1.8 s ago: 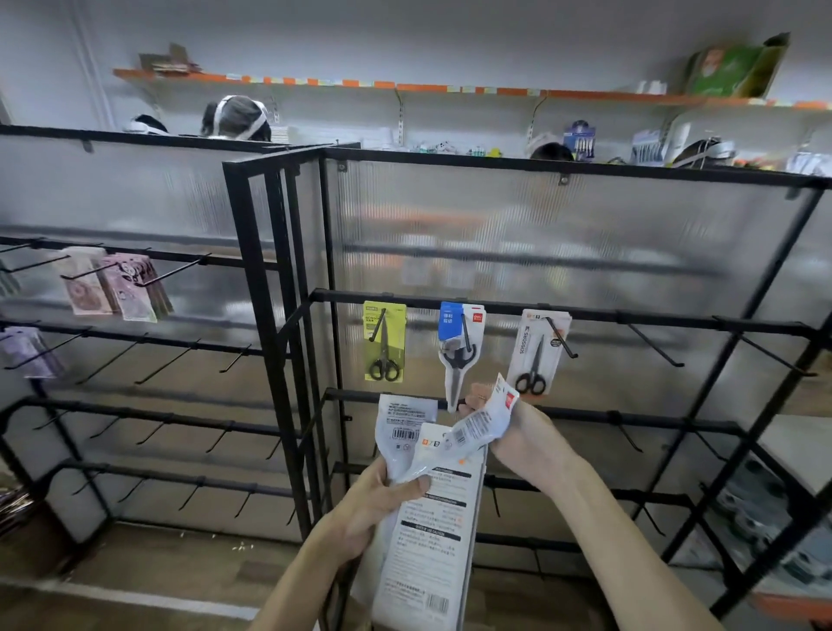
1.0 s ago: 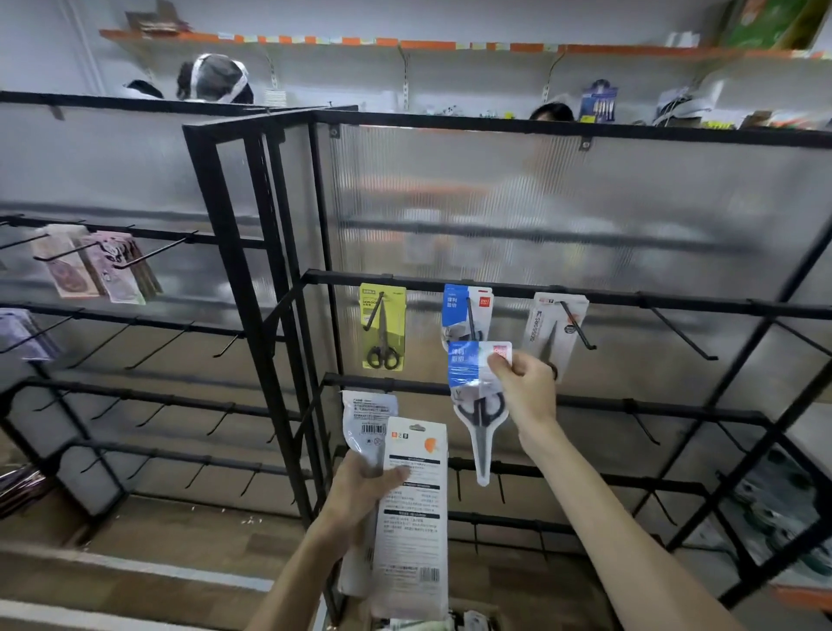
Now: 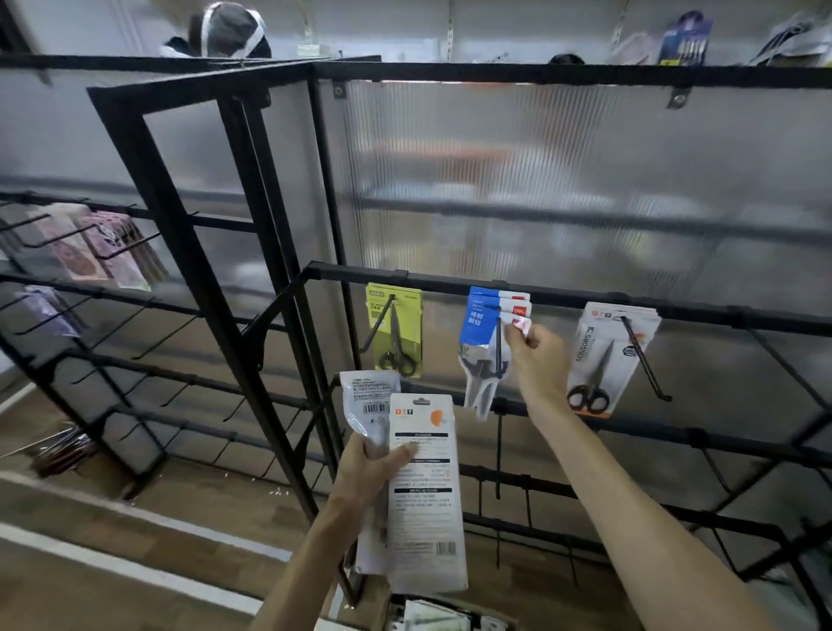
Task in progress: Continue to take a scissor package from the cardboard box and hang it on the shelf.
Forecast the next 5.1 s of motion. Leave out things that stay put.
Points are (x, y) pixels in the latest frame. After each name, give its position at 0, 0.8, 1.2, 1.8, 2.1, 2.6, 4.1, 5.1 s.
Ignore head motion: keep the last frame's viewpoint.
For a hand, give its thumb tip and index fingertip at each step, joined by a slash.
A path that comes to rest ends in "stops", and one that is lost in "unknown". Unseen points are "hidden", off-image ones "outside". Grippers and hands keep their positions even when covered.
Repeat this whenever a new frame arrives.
blue and white scissor package: (486, 356) (490, 337) stops
white and orange scissor package: (425, 492) (459, 512) (490, 551) (558, 587) (612, 584) (719, 596) (643, 480) (612, 357)
white and orange scissor package: hidden hidden hidden outside outside hidden (561, 501) (589, 531)
blue and white scissor package: (369, 416) (396, 429) (390, 463) (483, 523) (521, 518) (650, 469) (508, 402) (532, 428)
left hand: (415, 452)/(406, 438) (447, 477)/(438, 450) (427, 520)/(416, 491) (531, 586)/(523, 562) (569, 586)/(550, 552) (692, 545)/(666, 501) (530, 453)/(523, 409) (563, 480)/(557, 452)
right hand: (507, 325)/(506, 343) (463, 450)/(472, 454) (510, 498)/(517, 482) (600, 543)/(592, 543) (670, 544)/(665, 546) (752, 516)/(755, 518) (677, 390)/(681, 399) (651, 417)/(644, 422)

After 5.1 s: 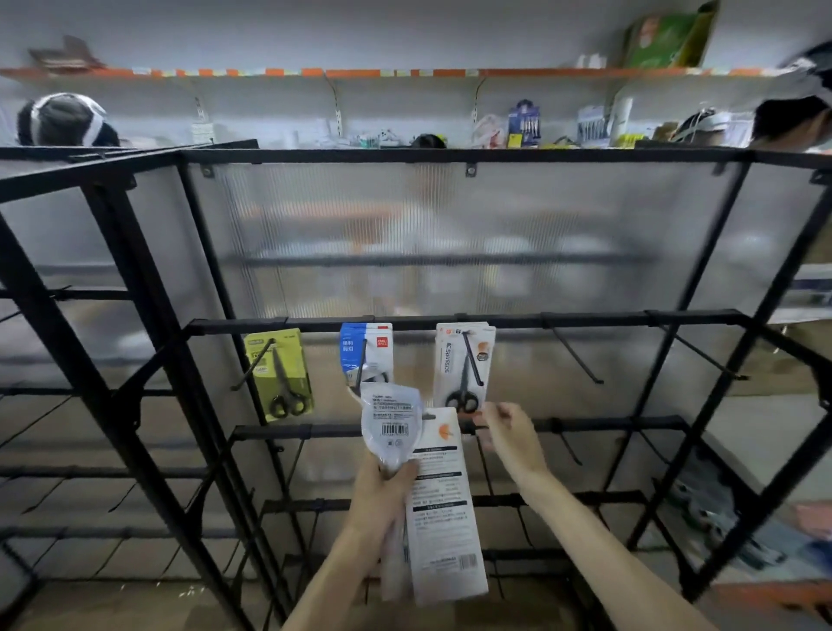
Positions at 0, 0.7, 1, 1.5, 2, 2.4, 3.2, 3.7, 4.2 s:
white and orange scissor package: (442, 505) outside outside (579, 602) (580, 592) (498, 489) (476, 430) (464, 388) (461, 369)
blue and white scissor package: (391, 429) (466, 518) (485, 523) (484, 523) (415, 509) (387, 434) (396, 401) (392, 396) (436, 405)
green scissor package: hidden hidden hidden outside outside (421, 550) (407, 490) (396, 476) hidden
left hand: (418, 467)/(414, 446) (517, 581)/(506, 568) (525, 598)/(521, 558) (575, 623)/(577, 611) (475, 562)/(478, 553) (413, 482)/(423, 476) (415, 432)/(414, 435) (406, 422)/(409, 427) (425, 445)/(423, 420)
right hand: (481, 403)/(482, 410) (562, 504)/(523, 522) (600, 565)/(609, 574) (534, 612)/(557, 561) (564, 512)/(572, 534) (508, 420)/(496, 420) (484, 373)/(478, 389) (475, 341)/(475, 361) (412, 391)/(425, 398)

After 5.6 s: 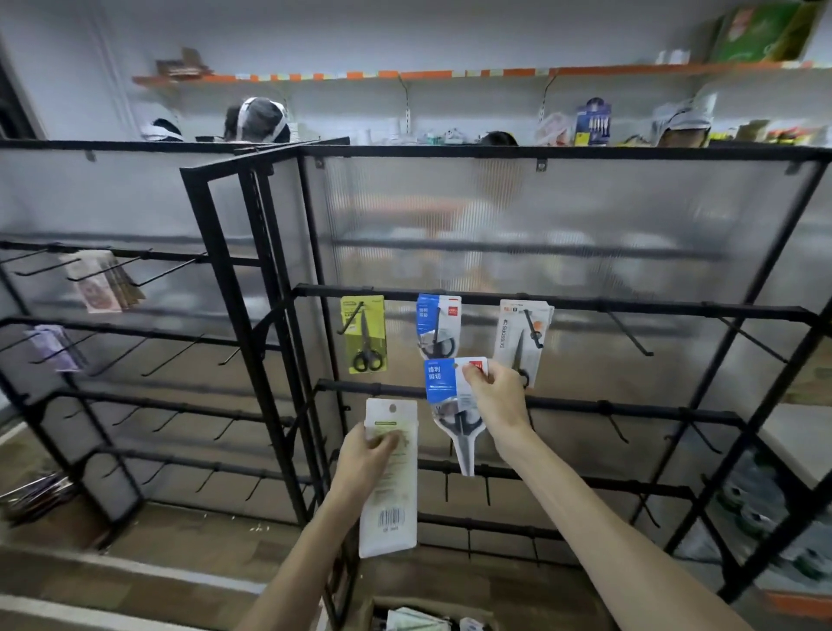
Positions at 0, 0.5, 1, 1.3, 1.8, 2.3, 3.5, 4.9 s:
blue and white scissor package: (458, 406) (433, 378) (434, 359) (433, 342) stops
green scissor package: (389, 477) (381, 449) (394, 437) (391, 441) (432, 456) (515, 446) (387, 390) (373, 346)
left hand: (395, 434)/(394, 432) (370, 393)/(371, 392) (380, 379)/(379, 376) (371, 378)/(371, 377) (417, 367)/(424, 383) (434, 441)/(428, 413) (293, 410)/(301, 387) (383, 431)/(390, 404)
right hand: (467, 364)/(466, 377) (440, 342)/(437, 350) (446, 327)/(442, 343) (446, 311)/(445, 327) (396, 362)/(402, 369) (523, 407)/(519, 402) (346, 339)/(346, 343) (434, 430)/(428, 401)

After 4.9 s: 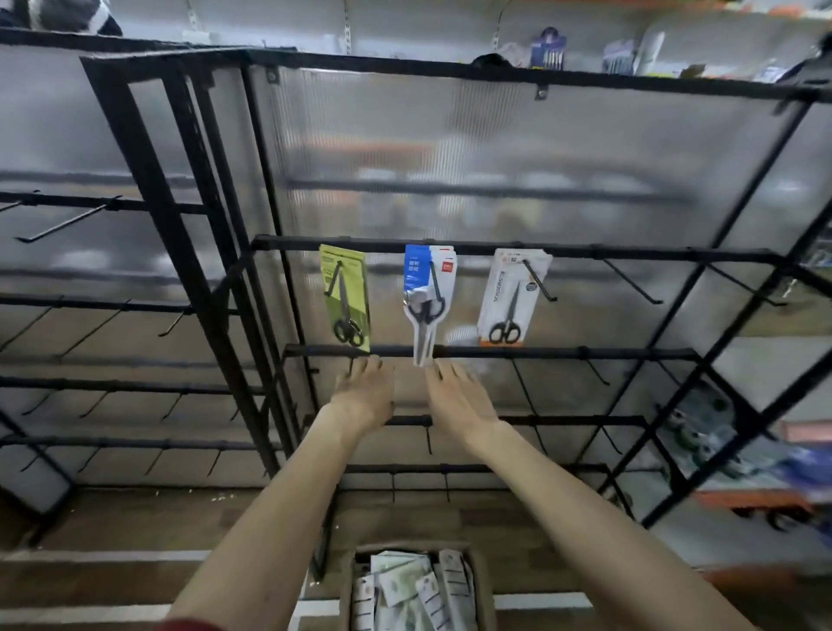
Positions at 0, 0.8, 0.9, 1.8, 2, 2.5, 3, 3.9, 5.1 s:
stack of scissor packages: hidden hidden hidden hidden hidden (380, 624) (399, 626) (408, 624) (402, 614)
white and orange scissor package: hidden (440, 620) (440, 620) (440, 620) (440, 620) (427, 610) (427, 616) (430, 616) (405, 601)
left hand: (384, 401)/(386, 370) (396, 507)/(399, 482) (394, 548)/(394, 522) (418, 606)/(401, 576) (397, 581)/(368, 575) (392, 580)/(374, 582) (411, 599)/(382, 599) (405, 617)/(379, 606) (402, 595)/(392, 576)
right hand: (441, 396)/(430, 365) (458, 486)/(456, 478) (459, 521)/(457, 512) (438, 588)/(458, 577) (441, 587)/(456, 572) (421, 582)/(435, 584) (417, 614)/(439, 586) (417, 612)/(442, 592) (400, 596)/(403, 576)

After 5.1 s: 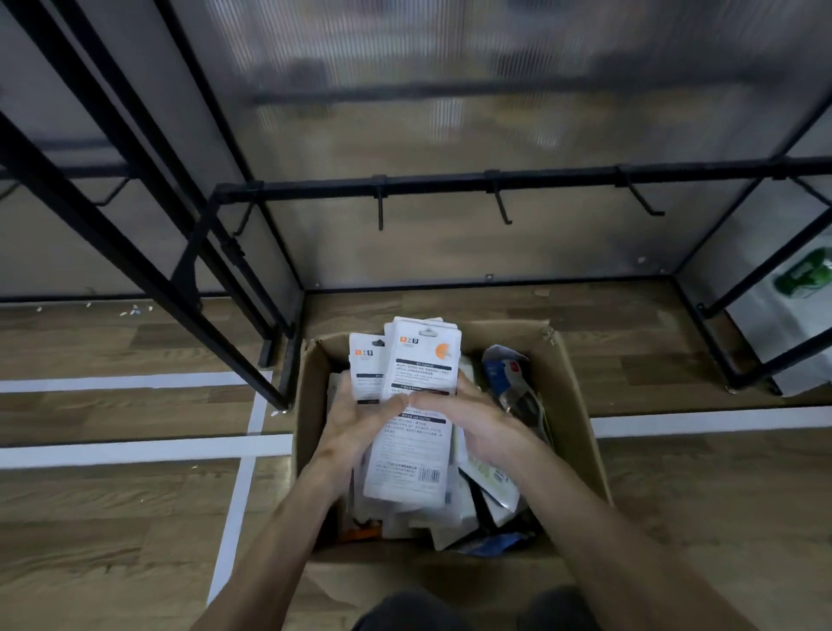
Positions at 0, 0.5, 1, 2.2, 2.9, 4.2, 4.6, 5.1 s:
stack of scissor packages: (410, 436) (443, 310) hidden hidden hidden hidden hidden hidden
white and orange scissor package: (415, 411) (465, 288) hidden hidden hidden hidden hidden hidden
left hand: (409, 402)/(386, 370) (444, 193)/(376, 239) unknown
right hand: (403, 403)/(411, 372) (471, 178)/(483, 126) unknown

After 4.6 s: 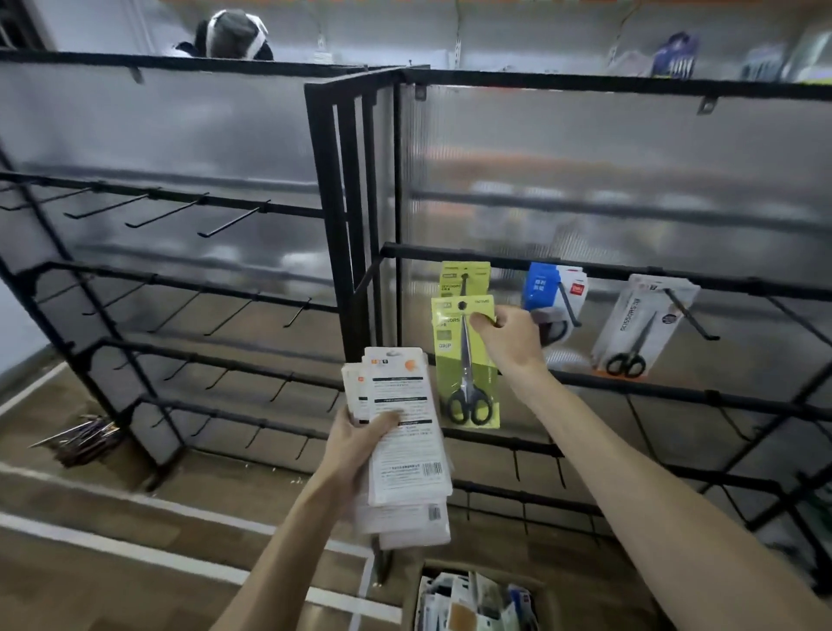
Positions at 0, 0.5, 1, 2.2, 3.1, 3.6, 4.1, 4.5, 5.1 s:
stack of scissor packages: (400, 449) (409, 437) (444, 438) (683, 568) (610, 473) (598, 445) (619, 432) (624, 441) (641, 462)
green scissor package: (465, 363) (462, 324) (462, 310) stops
white and orange scissor package: (404, 424) (421, 420) (456, 414) (813, 519) (710, 416) (697, 414) (649, 343) (649, 332) (649, 332)
white and orange scissor package: hidden hidden hidden (709, 540) (626, 451) (611, 430) (635, 414) (638, 420) (727, 435)
left hand: (405, 421)/(380, 408) (414, 415)/(394, 397) (453, 408)/(435, 387) (690, 527)/(657, 500) (610, 441)/(593, 428) (595, 419)/(586, 414) (620, 406)/(604, 394) (623, 410)/(605, 400) (658, 432)/(634, 420)
right hand: (475, 310)/(472, 320) (473, 287)/(469, 298) (451, 374)/(453, 375) (818, 493)/(808, 475) (744, 384)/(744, 379) (718, 385)/(719, 384) (675, 325)/(671, 341) (655, 356)/(662, 371) (720, 428)/(709, 402)

